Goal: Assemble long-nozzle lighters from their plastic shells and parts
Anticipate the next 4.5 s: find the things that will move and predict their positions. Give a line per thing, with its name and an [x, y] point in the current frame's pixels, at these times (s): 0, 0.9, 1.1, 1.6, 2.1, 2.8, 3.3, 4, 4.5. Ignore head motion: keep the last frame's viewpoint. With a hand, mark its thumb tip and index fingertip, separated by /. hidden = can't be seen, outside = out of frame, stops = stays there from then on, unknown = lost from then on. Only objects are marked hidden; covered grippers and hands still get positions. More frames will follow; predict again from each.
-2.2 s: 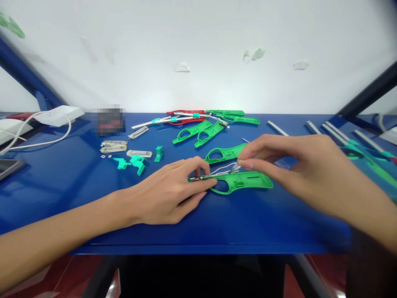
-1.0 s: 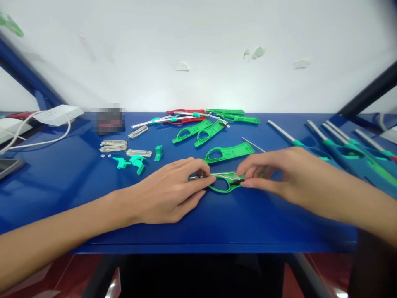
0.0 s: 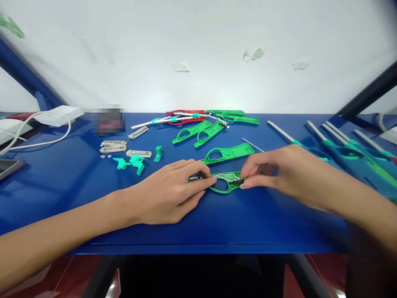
green lighter shell half with metal nozzle: [236, 180] [233, 179] [232, 178] [230, 177] stops
right hand: [239, 182]/[244, 183] [238, 179]/[241, 182] [236, 179]/[242, 181] [237, 176]/[239, 176] [237, 176]/[235, 177] [238, 178]/[232, 176] [239, 177]/[230, 174] [234, 178]/[235, 179] [238, 177]/[233, 182]

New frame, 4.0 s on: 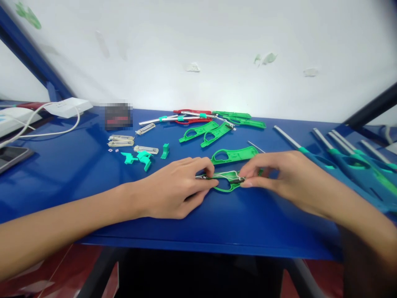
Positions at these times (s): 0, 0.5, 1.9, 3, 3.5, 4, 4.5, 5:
green lighter shell half with metal nozzle: [236, 180] [234, 179] [239, 184] [242, 185] [245, 185] [244, 194] [244, 195] [240, 194]
black piezo igniter with white wires: [236, 180] [236, 181] [236, 188] [236, 188] [237, 189] [236, 199] [233, 199] [231, 198]
left hand: [206, 188]/[220, 186] [205, 187]/[218, 185] [208, 185]/[224, 181] [209, 186]/[225, 179] [212, 184]/[226, 179] [223, 201]/[236, 197] [222, 196]/[228, 197] [219, 193]/[221, 197]
right hand: [241, 180]/[240, 181] [245, 180]/[239, 184] [253, 196]/[241, 189] [261, 200]/[248, 195] [264, 204]/[247, 201] [257, 208]/[247, 203] [257, 211]/[245, 204] [263, 214]/[244, 210]

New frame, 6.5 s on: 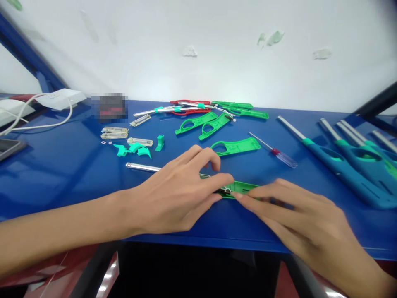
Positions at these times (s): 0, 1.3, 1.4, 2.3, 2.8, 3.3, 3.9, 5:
left hand: [217, 191]/[229, 182] [219, 193]/[226, 193] [218, 192]/[225, 193] [214, 186]/[221, 188] [215, 187]/[223, 191] [214, 179]/[220, 186] [217, 184]/[219, 189] [199, 174]/[213, 190]

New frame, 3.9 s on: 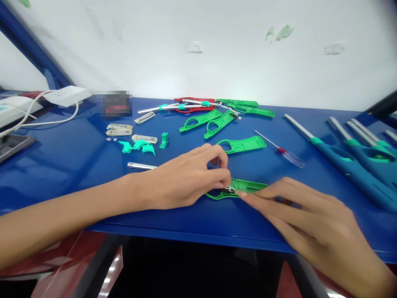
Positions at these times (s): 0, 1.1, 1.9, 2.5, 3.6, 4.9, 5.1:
left hand: [222, 182]/[223, 188] [203, 172]/[217, 188] [218, 182]/[217, 188] [215, 181]/[218, 191] [221, 177]/[220, 189] [208, 172]/[218, 172] [197, 160]/[212, 165]
right hand: [265, 203]/[240, 197] [266, 205]/[241, 198] [266, 205]/[244, 199] [267, 208]/[246, 200] [265, 204]/[245, 203] [266, 202]/[254, 195] [250, 189]/[238, 184]

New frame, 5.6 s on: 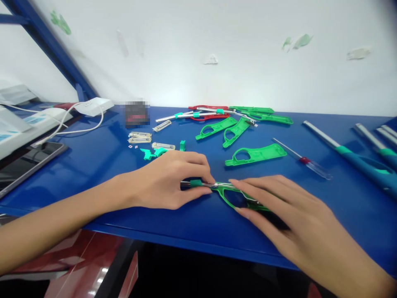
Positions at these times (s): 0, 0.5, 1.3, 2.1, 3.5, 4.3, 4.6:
green lighter shell half with metal nozzle: [243, 196] [244, 197] [245, 197] [243, 202] [256, 202] [267, 206] [266, 209]
black piezo igniter with white wires: [251, 201] [253, 202] [254, 202] hidden [257, 203] [258, 207] [258, 207]
left hand: [209, 188]/[214, 188] [211, 189]/[217, 190] [212, 191]/[216, 188] [231, 190]/[231, 188] [237, 183]/[242, 188] [234, 186]/[238, 193] [234, 187]/[239, 194]
right hand: [245, 210]/[232, 185] [244, 211]/[233, 187] [244, 210]/[234, 191] [252, 203]/[233, 193] [253, 189]/[240, 185] [242, 195]/[249, 197] [245, 193]/[256, 200]

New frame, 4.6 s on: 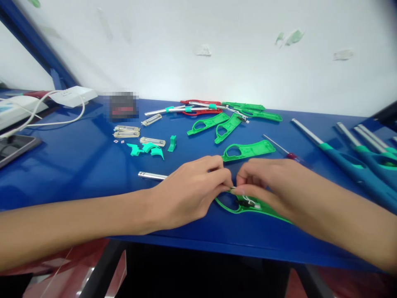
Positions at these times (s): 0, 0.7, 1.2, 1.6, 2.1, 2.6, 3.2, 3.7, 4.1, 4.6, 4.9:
green lighter shell half with metal nozzle: [254, 204] [256, 206] [257, 206] [257, 205] [249, 203] [247, 203] [248, 203] [254, 202] [242, 200] [240, 199] [250, 203]
teal plastic trigger: [172, 143] [172, 143] [172, 143] [172, 143] [172, 143] [172, 143] [172, 143] [172, 143] [178, 140] [184, 137] [207, 147]
left hand: [224, 184]/[229, 191] [225, 196]/[226, 196] [229, 204]/[225, 196] [227, 201]/[227, 196] [227, 201]/[225, 198] [228, 201]/[227, 196] [229, 201]/[227, 198] [230, 205]/[231, 194] [210, 161]/[214, 161] [185, 142]/[182, 143] [217, 144]/[210, 144]
right hand: [235, 190]/[245, 196] [239, 186]/[246, 195] [232, 190]/[242, 191] [231, 188]/[242, 193] [260, 216]/[246, 199] [266, 214]/[246, 203] [262, 210]/[245, 200] [261, 215]/[251, 197] [262, 217]/[247, 203] [262, 208]/[242, 202] [256, 205]/[241, 194]

